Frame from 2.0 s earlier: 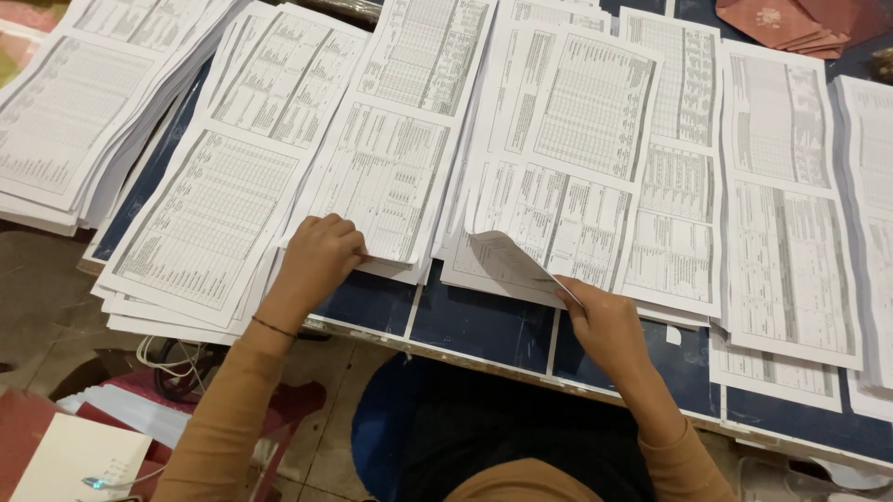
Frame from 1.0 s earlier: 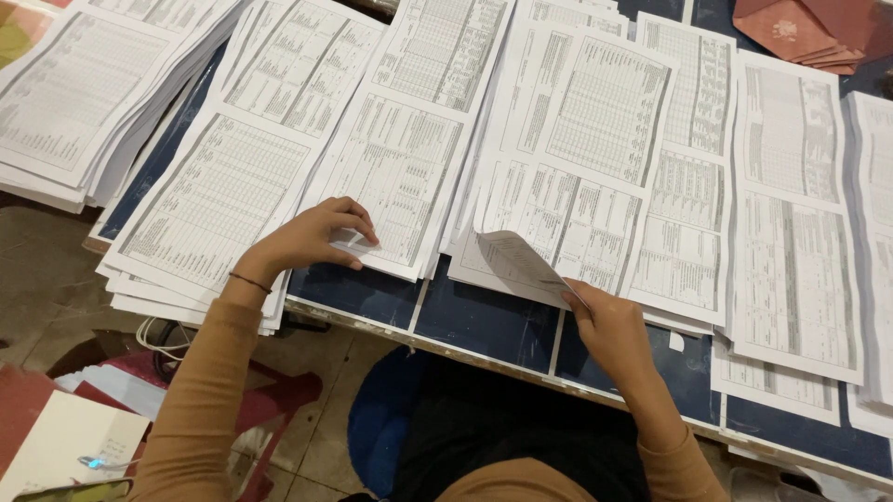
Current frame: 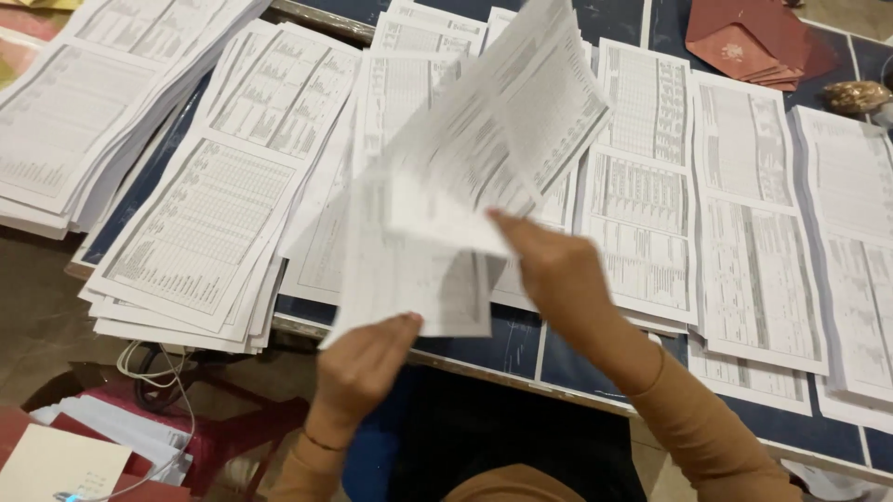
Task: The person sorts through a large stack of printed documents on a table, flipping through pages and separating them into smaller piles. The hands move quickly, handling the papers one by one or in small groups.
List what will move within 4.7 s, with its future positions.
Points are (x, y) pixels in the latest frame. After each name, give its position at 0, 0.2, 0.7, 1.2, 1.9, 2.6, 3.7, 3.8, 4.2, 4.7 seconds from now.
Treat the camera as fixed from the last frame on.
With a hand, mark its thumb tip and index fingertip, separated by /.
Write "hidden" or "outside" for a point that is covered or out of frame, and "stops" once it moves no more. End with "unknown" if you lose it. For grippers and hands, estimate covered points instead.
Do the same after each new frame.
first set of printed forms: (491, 160) (475, 195) (470, 239) (624, 311) (640, 324) (654, 310) (302, 190) (255, 179) (214, 162) (316, 163)
left hand: (414, 325)/(419, 319) (443, 349)/(446, 343) (526, 409)/(540, 396) (511, 294)/(513, 275) (476, 228)/(473, 232) (438, 318)/(432, 312) (189, 278)/(173, 301) (161, 285)/(152, 303) (139, 282)/(132, 291) (460, 242)/(448, 218)
right hand: (518, 238)/(492, 215) (475, 332)/(447, 306) (514, 369)/(489, 344) (843, 423)/(831, 387) (796, 397)/(800, 384) (804, 429)/(836, 426) (719, 355)/(706, 335) (716, 355)/(705, 337) (701, 355)/(688, 346) (880, 419)/(891, 371)

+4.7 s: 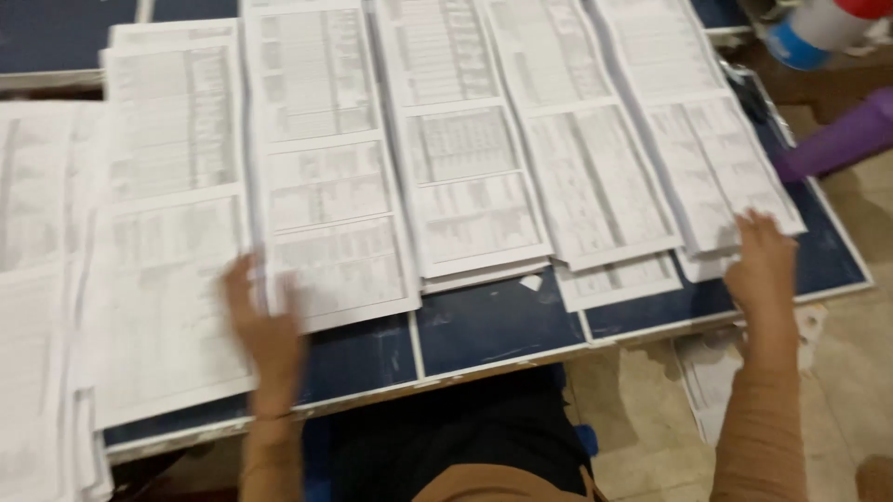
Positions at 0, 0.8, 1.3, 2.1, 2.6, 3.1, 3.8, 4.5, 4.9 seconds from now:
second set of printed forms: (687, 100) (700, 126) (679, 117) (719, 106) (719, 106) (677, 126) (675, 124) (593, 149) (579, 133)
left hand: (281, 275)/(253, 257) (617, 259)/(629, 231) (621, 246)/(627, 225) (715, 344)/(712, 230) (762, 347)/(764, 216) (627, 277)/(624, 223) (604, 249)/(611, 231) (523, 244)/(520, 213) (450, 267)/(476, 242)
right hand: (744, 259)/(737, 214) (764, 206)/(760, 198) (715, 206)/(705, 194) (707, 246)/(647, 180) (688, 248)/(691, 193) (697, 267)/(683, 227) (731, 208)/(717, 187) (670, 250)/(658, 237) (665, 183)/(647, 161)

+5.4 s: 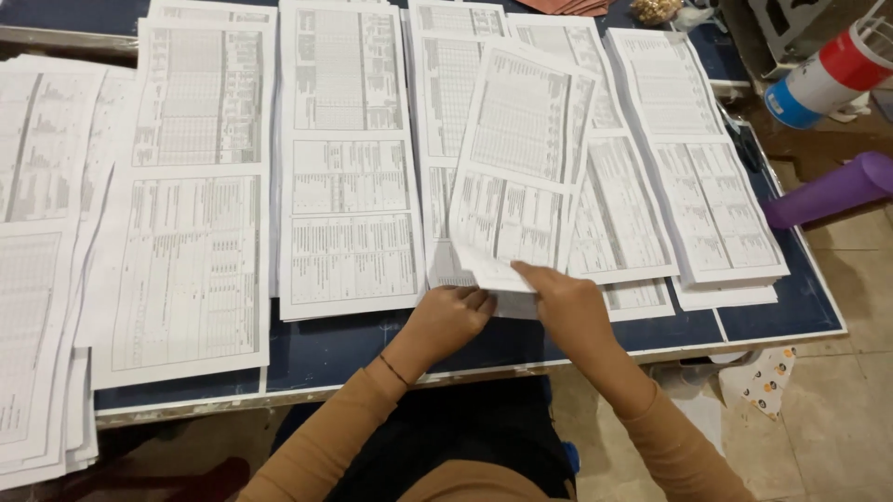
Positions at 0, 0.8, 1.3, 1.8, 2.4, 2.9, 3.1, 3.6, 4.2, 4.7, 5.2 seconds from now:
second set of printed forms: (516, 174) (494, 168) (394, 150) (313, 180) (350, 163) (207, 238) (206, 245) (274, 287) (431, 289) (443, 232) (426, 272)
left hand: (481, 308)/(490, 302) (349, 328)/(358, 276) (350, 317)/(366, 307) (274, 318)/(285, 291) (167, 336)/(177, 329) (244, 368)/(259, 359) (237, 374)/(253, 391) (334, 371)/(341, 340) (210, 239)/(240, 248) (165, 302)/(175, 298) (215, 344)/(226, 354)
right hand: (543, 286)/(516, 266) (566, 240)/(567, 224) (415, 258)/(389, 236) (407, 285)/(381, 271) (434, 201)/(454, 217) (329, 353)/(271, 336) (323, 396)/(300, 340) (440, 340)/(431, 294) (642, 243)/(630, 233) (662, 279)/(696, 251) (614, 316)/(634, 305)

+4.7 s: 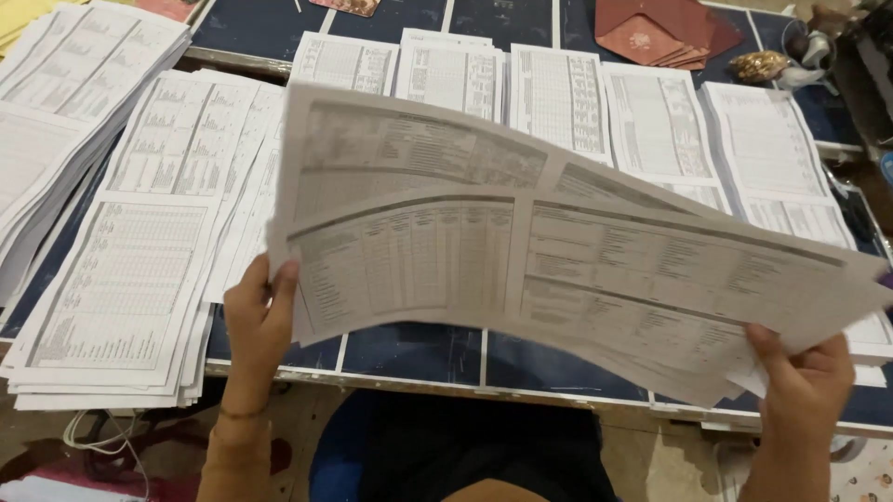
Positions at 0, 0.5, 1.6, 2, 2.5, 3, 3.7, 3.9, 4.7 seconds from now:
second set of printed forms: (537, 244) (512, 281) (400, 282) (198, 217) (126, 214) (229, 171) hidden hidden hidden
third set of printed forms: (774, 181) (774, 181) (774, 181) (774, 181) (774, 181) (774, 181) (793, 217) (789, 202) (703, 202)
left hand: (295, 269)/(298, 269) (324, 313)/(327, 325) (230, 289)/(231, 303) (95, 310)/(94, 314) (60, 320)/(44, 335) (274, 217)/(251, 207) (716, 364)/(728, 306) (716, 330)/(709, 311) (678, 322)/(678, 323)
right hand: (751, 327)/(792, 304) (691, 359)/(715, 351) (641, 318)/(625, 308) (626, 335)/(611, 325) (611, 343)/(596, 330) (841, 372)/(847, 326) (881, 350)/(872, 319) (845, 312)/(831, 283) (758, 323)/(733, 304)

